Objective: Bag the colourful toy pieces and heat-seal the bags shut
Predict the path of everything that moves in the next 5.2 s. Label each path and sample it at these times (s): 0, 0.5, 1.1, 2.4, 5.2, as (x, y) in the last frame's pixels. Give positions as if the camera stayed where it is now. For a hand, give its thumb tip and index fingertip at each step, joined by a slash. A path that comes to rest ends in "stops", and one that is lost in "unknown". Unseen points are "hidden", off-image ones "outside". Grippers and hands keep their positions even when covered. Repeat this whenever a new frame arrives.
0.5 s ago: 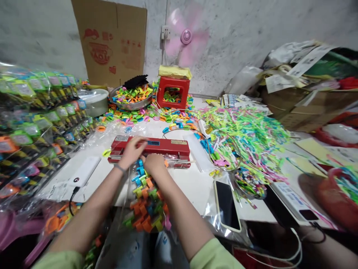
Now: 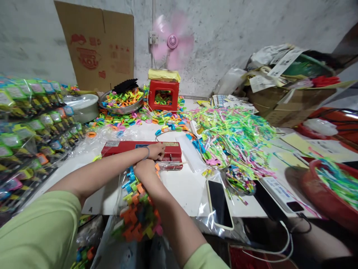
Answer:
clear bag of colourful toys: (138, 208) (139, 206) (132, 203) outside hidden
clear bag of mostly green toys: (83, 258) (83, 258) hidden outside (134, 192)
left hand: (161, 157)/(161, 154) (100, 130)/(96, 125) (116, 196)/(118, 200) unknown
right hand: (135, 162)/(137, 165) (132, 160)/(140, 161) (153, 173)/(151, 171) outside (149, 198)/(146, 192)

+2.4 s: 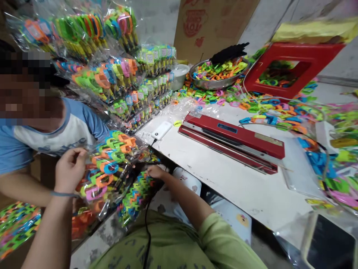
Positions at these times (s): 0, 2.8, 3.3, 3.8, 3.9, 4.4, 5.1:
clear bag of mostly green toys: (136, 196) (221, 163) (224, 164) (225, 166) (227, 169) (221, 164) (224, 166)
right hand: (146, 173)/(148, 176) (220, 177)/(216, 170) (229, 170)/(227, 167) (230, 172)/(233, 166) (237, 180)/(241, 172) (226, 177)/(221, 171) (221, 190)/(216, 187)

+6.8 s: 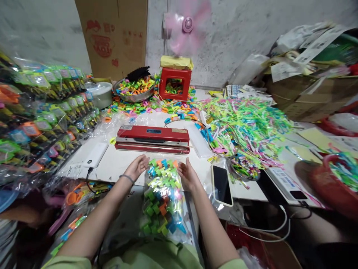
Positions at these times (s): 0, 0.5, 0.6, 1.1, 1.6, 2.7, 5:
clear bag of mostly green toys: (164, 198) (164, 198) (163, 201) (156, 198) (147, 195) (121, 213) (146, 177)
left hand: (147, 156)/(146, 157) (148, 152)/(152, 159) (149, 155)/(151, 161) (127, 169)/(127, 173) (127, 147)/(129, 153) (74, 180)/(84, 179) (135, 146)/(132, 146)
right hand: (183, 158)/(182, 163) (180, 157)/(181, 159) (181, 157)/(182, 159) (198, 177)/(198, 178) (170, 156)/(173, 159) (147, 165)/(151, 165) (171, 148)/(173, 150)

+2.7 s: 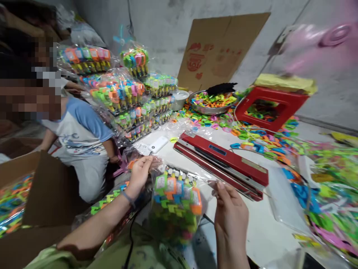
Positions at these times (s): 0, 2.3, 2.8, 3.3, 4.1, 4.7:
clear bag of mostly green toys: (176, 205) (191, 189) (195, 190) (200, 187) (201, 192) (206, 194)
left hand: (154, 156)/(155, 158) (192, 153)/(189, 152) unknown
right hand: (216, 181)/(216, 183) (232, 177)/(235, 182) (233, 176)/(229, 182) (235, 177)/(236, 181) (207, 150)/(210, 160) (205, 154)/(205, 159)

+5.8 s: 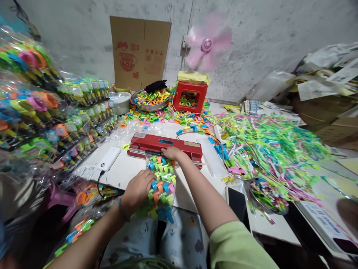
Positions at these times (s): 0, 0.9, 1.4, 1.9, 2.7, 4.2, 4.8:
clear bag of mostly green toys: (159, 188) (155, 193) (116, 216) (103, 226) (63, 246) outside outside
clear bag of colourful toys: (76, 235) (76, 235) (76, 235) hidden hidden outside outside
thin clear plastic strip: hidden (185, 167) (176, 167) (172, 169) (164, 174) hidden hidden
left hand: (154, 181)/(157, 182) (149, 182)/(151, 185) (112, 198)/(114, 201) (96, 210)/(98, 210) (20, 237)/(25, 238) outside outside
right hand: (159, 149)/(164, 154) (191, 165)/(182, 169) (177, 169)/(177, 169) unknown

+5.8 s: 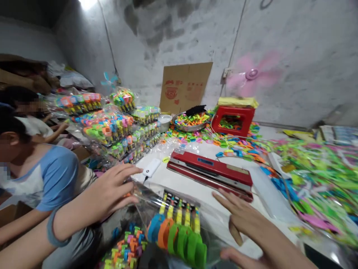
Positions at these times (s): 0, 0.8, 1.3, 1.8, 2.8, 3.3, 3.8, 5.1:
clear bag of colourful toys: (176, 235) (190, 218) (193, 214) (195, 216) (200, 206) (201, 203) (198, 206) (200, 207)
left hand: (134, 196)/(129, 196) (187, 171)/(186, 173) (188, 171)/(185, 174) (184, 168)/(184, 170) (188, 168)/(185, 171) (188, 168)/(185, 171) unknown
right hand: (224, 247)/(239, 243) (224, 193)/(222, 198) (228, 186)/(229, 191) unknown

